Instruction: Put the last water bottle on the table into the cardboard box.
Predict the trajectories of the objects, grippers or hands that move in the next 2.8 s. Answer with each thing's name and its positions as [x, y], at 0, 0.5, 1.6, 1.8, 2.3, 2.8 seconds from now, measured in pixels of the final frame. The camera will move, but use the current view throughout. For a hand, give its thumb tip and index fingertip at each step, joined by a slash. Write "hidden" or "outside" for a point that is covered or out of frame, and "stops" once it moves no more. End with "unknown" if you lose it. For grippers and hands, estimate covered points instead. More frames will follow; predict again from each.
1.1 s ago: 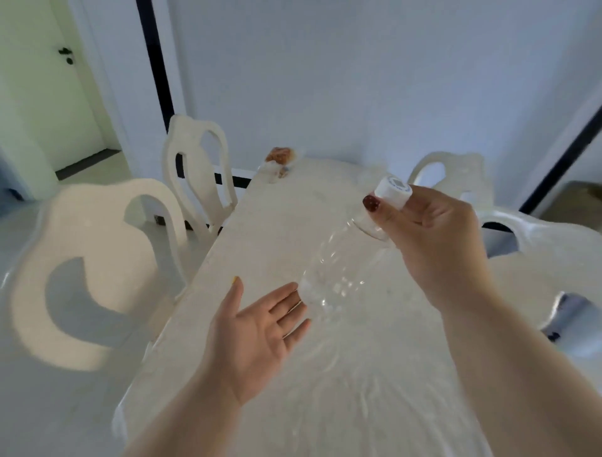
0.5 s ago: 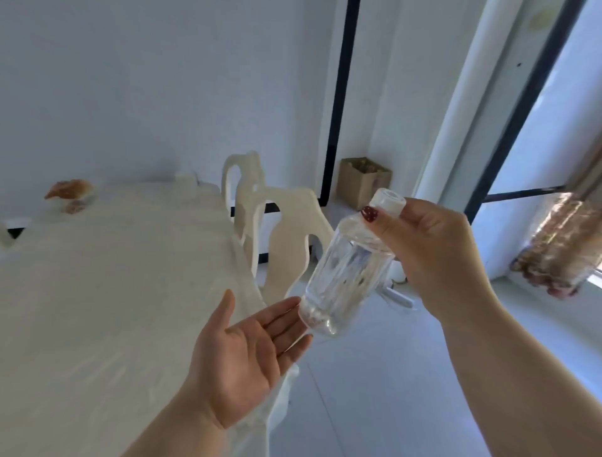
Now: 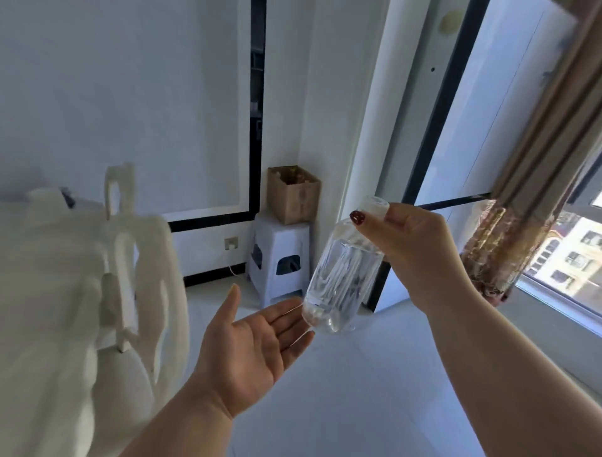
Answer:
clear water bottle with white cap: [344, 269] [344, 172] [299, 146] [296, 160] [295, 186] [296, 192]
left hand: [239, 283]/[297, 301] [295, 186]/[323, 200] [274, 141]/[284, 148] [274, 141]/[285, 147] [272, 149]/[281, 156] [271, 152]/[279, 159]
right hand: [350, 211]/[349, 216] [346, 149]/[347, 147] [299, 141]/[300, 140] [296, 156]/[296, 155] [295, 183]/[295, 185] [298, 187]/[298, 190]

